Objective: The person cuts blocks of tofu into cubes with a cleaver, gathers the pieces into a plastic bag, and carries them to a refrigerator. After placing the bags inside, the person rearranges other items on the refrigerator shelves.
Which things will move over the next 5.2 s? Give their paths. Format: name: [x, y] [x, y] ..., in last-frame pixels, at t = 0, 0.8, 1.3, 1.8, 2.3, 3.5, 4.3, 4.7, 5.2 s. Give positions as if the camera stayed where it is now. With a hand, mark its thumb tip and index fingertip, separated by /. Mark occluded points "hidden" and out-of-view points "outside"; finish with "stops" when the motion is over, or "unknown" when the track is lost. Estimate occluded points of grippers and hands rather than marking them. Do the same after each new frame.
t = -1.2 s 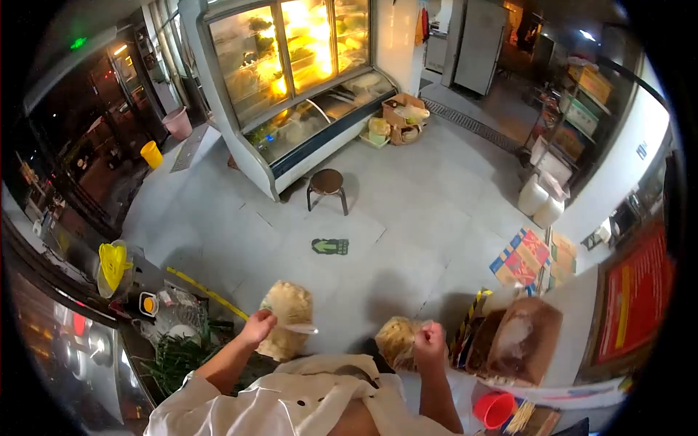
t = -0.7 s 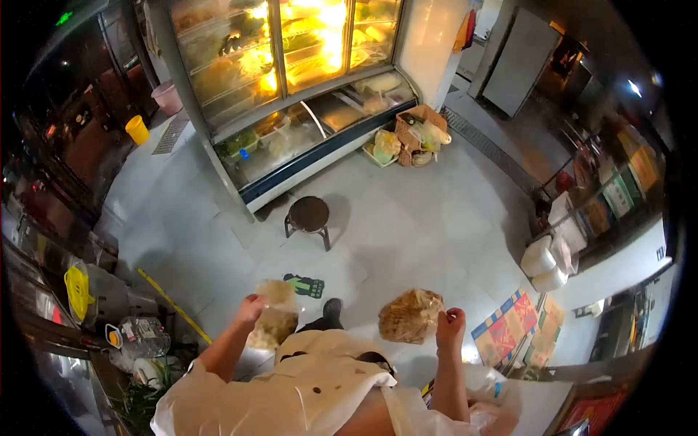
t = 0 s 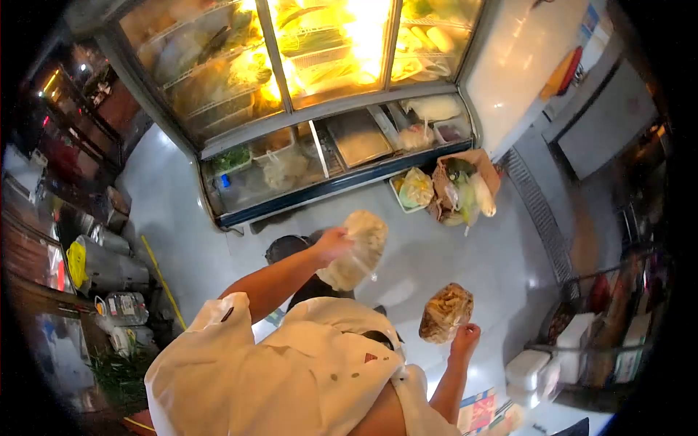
plastic bag of pale tofu cubes: [356, 249] [326, 137] [318, 141] stops
plastic bag of brown tofu pieces: [446, 312] [446, 212] [441, 180] [394, 180] [336, 166] [229, 178] [231, 189] stops
sliding glass lid with dark handle: [258, 169] [258, 169] [258, 169] [258, 169] [252, 168] [259, 141] [259, 141] [278, 138] [259, 161]
left hand: [354, 243]/[353, 238] [336, 141]/[331, 140] [325, 199]/[321, 201] [242, 218]/[234, 224] [216, 177]/[206, 183] [212, 184]/[222, 181] [229, 173]/[219, 177] [249, 160]/[245, 155] [219, 176]/[216, 174]
right hand: [464, 325]/[468, 326] [472, 194]/[478, 197] [459, 165]/[462, 164] [407, 157]/[409, 158] [341, 137]/[343, 136] [218, 149]/[218, 149] [358, 173]/[363, 174] [358, 181]/[364, 184] [376, 185]/[382, 189]

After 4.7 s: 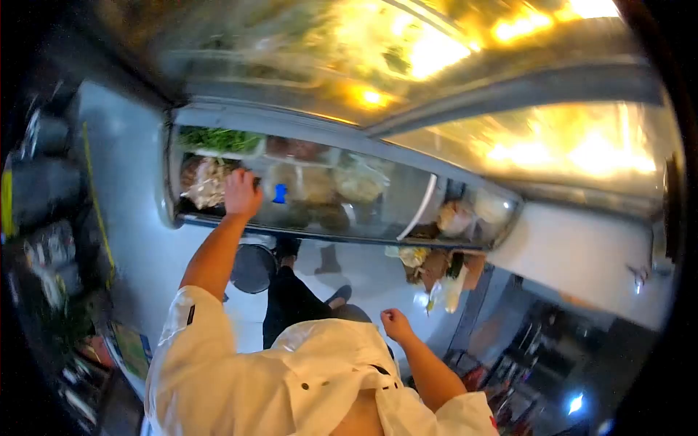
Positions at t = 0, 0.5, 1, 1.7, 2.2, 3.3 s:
sliding glass lid with blue handle: [340, 194] [340, 194] [340, 194] [393, 202] [403, 207] [403, 207]
sliding glass lid with dark handle: [320, 191] [270, 179] [264, 177] stops
left hand: [257, 189]/[252, 177] [197, 179]/[193, 171] [226, 181]/[220, 167] [335, 202]/[315, 186] [309, 250]/[305, 242] [223, 395]/[225, 395]
right hand: [382, 314]/[383, 313] [394, 330]/[395, 330] [399, 337]/[399, 338] [387, 366]/[386, 367] [384, 366]/[383, 365] [329, 392]/[332, 389]

